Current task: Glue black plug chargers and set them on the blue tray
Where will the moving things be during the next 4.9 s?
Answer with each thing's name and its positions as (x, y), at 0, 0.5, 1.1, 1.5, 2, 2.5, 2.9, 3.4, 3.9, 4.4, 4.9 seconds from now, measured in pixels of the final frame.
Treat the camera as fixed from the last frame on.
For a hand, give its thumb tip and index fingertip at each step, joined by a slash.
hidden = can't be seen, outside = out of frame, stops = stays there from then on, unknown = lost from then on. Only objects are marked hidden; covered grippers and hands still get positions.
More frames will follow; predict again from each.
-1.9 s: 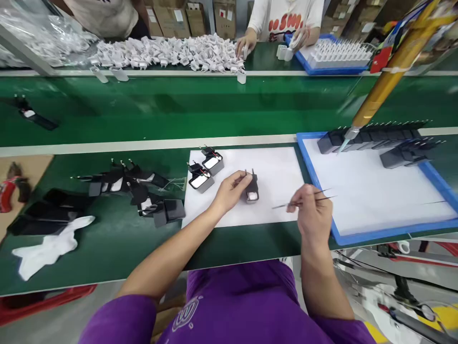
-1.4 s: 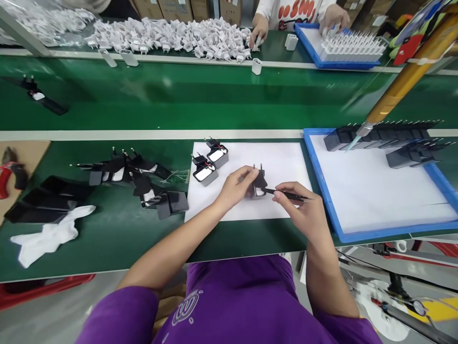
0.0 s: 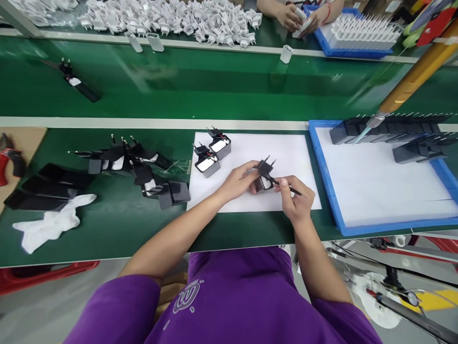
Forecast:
black plug charger: (264, 177) (262, 178) (264, 177) (261, 178) (263, 179) (261, 180) (262, 180) (293, 176) (397, 144) (397, 154) (397, 154)
black tweezers: (288, 187) (289, 188) (315, 186) (286, 180) stops
black plug charger: (79, 84) (79, 84) (79, 84) (79, 84) (79, 84) (79, 84) (79, 84) (79, 84) (79, 84) (79, 84) (200, 78)
left hand: (264, 170)/(265, 168) (264, 172)/(264, 170) (269, 186)/(268, 169) (271, 195)/(267, 167) (270, 195)/(264, 172) (263, 183)/(264, 172) (264, 178)/(264, 170) (257, 174)/(264, 163) (262, 175)/(264, 166) (225, 126)/(221, 111) (213, 94)/(180, 52)
right hand: (284, 182)/(275, 185) (280, 185)/(272, 187) (331, 177)/(304, 186) (264, 175)/(264, 168) (265, 175)/(262, 170) (265, 177)/(261, 171) (276, 176)/(276, 170) (294, 186)/(300, 173) (399, 141)/(406, 144) (338, 180)/(339, 164) (352, 157)/(365, 137)

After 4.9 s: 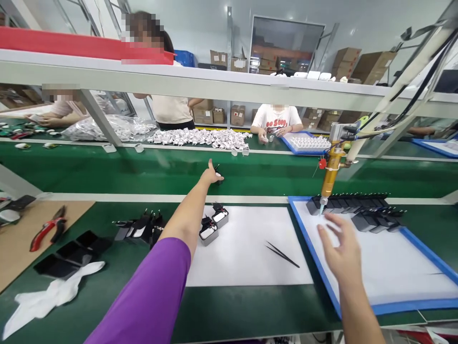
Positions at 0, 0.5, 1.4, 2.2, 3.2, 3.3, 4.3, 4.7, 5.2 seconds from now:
black plug charger: (218, 174) (242, 181) (243, 258) (253, 266) (254, 260) (249, 256) (247, 258) (247, 258) (248, 263)
black plug charger: (208, 231) (208, 231) (208, 231) (208, 231) (208, 231) (208, 231) (212, 234) (218, 238) (218, 238)
gold glue dispenser: (332, 169) (329, 172) (283, 196) (283, 220) (253, 231) (266, 217) (320, 185) (313, 188) (313, 188)
left hand: (224, 180)/(208, 159) (242, 195)/(244, 169) (247, 269)/(241, 257) (257, 278)/(250, 259) (263, 269)/(253, 253) (252, 269)/(247, 253) (218, 241)/(207, 222) (233, 269)/(230, 250) (254, 284)/(245, 249)
right hand: (319, 228)/(323, 213) (317, 195)/(321, 185) (268, 192)/(259, 193) (269, 206)/(262, 208) (274, 202)/(256, 199) (282, 198)/(265, 196) (308, 190)/(315, 184) (308, 235)/(316, 220) (286, 259)/(286, 252)

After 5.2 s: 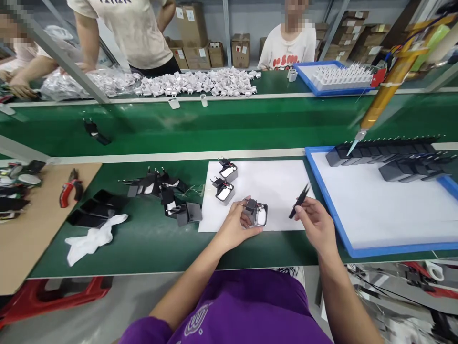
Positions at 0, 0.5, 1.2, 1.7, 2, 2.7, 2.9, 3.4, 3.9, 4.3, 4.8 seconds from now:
black tweezers: (299, 202) (290, 216) (284, 223) (279, 227) (290, 200) (242, 177) (241, 178) (242, 179) (238, 185) (236, 184) (248, 174)
black plug charger: (256, 213) (264, 221) (262, 223) stops
black plug charger: (224, 192) (224, 192) (224, 192) (224, 192) (224, 192) (231, 197) (234, 199) (234, 202) stops
left hand: (263, 229)/(253, 200) (272, 236)/(261, 214) (272, 236)/(260, 214) (272, 236)/(261, 215) (243, 230)/(238, 216) (238, 209)/(228, 188) (242, 208)/(231, 191) (243, 211)/(231, 196) stops
right hand: (297, 208)/(297, 202) (283, 217)/(280, 217) (277, 223)/(273, 225) (279, 227)/(276, 229) (294, 196)/(290, 199) (240, 181)/(241, 185) (241, 185)/(242, 188) (240, 188)/(242, 196) (238, 194)/(239, 200) (237, 193)/(238, 199) (249, 180)/(249, 188)

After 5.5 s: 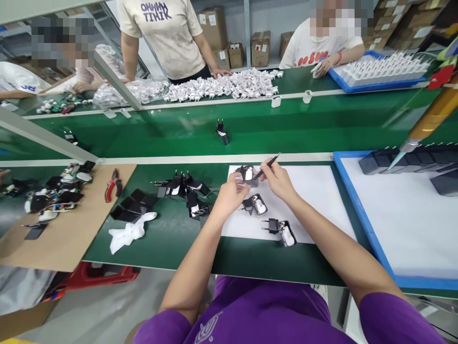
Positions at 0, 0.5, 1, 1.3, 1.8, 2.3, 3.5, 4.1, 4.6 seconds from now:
black tweezers: (267, 166) (273, 158) (269, 162) (272, 165) (270, 167) (303, 139) (272, 151) hidden hidden
black plug charger: (247, 176) (251, 174) (254, 174) (255, 175) (255, 176) (254, 176) (254, 176) (247, 184) (243, 195)
left hand: (250, 186)/(245, 175) (257, 186)/(243, 172) (262, 184)/(252, 170) (264, 186)/(253, 172) (264, 186)/(255, 174) (262, 185)/(252, 172) (262, 185)/(254, 170) (253, 189)/(247, 166) (248, 202)/(239, 173)
right hand: (262, 163)/(261, 169) (267, 156)/(266, 161) (263, 162)/(262, 165) (263, 163)/(264, 169) (261, 166)/(262, 174) (293, 137)/(290, 144) (261, 155)/(258, 151) (253, 197)/(250, 183) (258, 196)/(245, 187)

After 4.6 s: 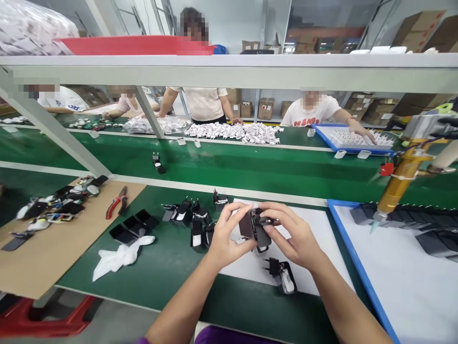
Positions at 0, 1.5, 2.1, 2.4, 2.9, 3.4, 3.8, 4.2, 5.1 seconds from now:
black plug charger: (283, 275) (283, 275) (283, 275) (281, 275) (289, 273) (296, 280) (295, 280) (295, 278) (314, 250)
black plug charger: (255, 226) (252, 218) (298, 228) stops
left hand: (257, 235)/(255, 206) (254, 221)/(256, 199) (272, 269)/(276, 227) (266, 291)/(263, 284) (297, 295)/(287, 258) (294, 293)/(290, 259) (296, 294)/(290, 259) (298, 297)/(290, 259) (258, 266)/(250, 255)
right hand: (269, 229)/(260, 219) (260, 217)/(252, 206) (303, 236)/(307, 215) (271, 279)/(271, 259) (294, 267)/(288, 254) (299, 279)/(292, 270) (296, 277)/(288, 266) (296, 276)/(288, 265) (318, 248)/(317, 240)

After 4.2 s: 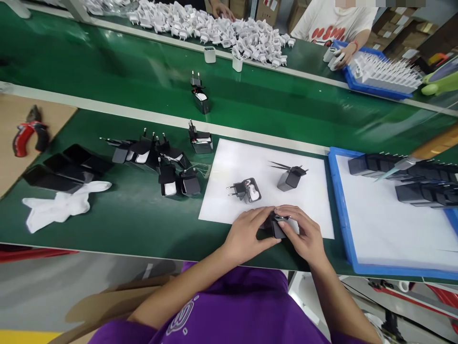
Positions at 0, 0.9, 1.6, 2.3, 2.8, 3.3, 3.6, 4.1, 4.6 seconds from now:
black plug charger: (280, 226) (304, 200) (305, 195) stops
black plug charger: (248, 190) (248, 190) (251, 191) (256, 193) (258, 192) (253, 192) (253, 190) (254, 190) (323, 209)
black plug charger: (200, 97) (200, 97) (200, 97) (200, 97) (200, 97) (200, 97) (283, 116) (274, 114) (222, 151)
left hand: (281, 241)/(276, 208) (243, 216)/(233, 205) (255, 208)/(243, 172) (259, 209)/(253, 182) (255, 199)/(254, 183) (244, 187)/(247, 164) (291, 132)/(280, 96) (279, 124)/(278, 88) (224, 166)/(236, 130)
right hand: (282, 224)/(276, 216) (309, 198)/(307, 190) (249, 186)/(246, 179) (258, 191)/(252, 184) (256, 190)/(252, 183) (247, 205)/(255, 175) (245, 204)/(258, 169) (246, 204)/(259, 167) (303, 221)/(363, 176)

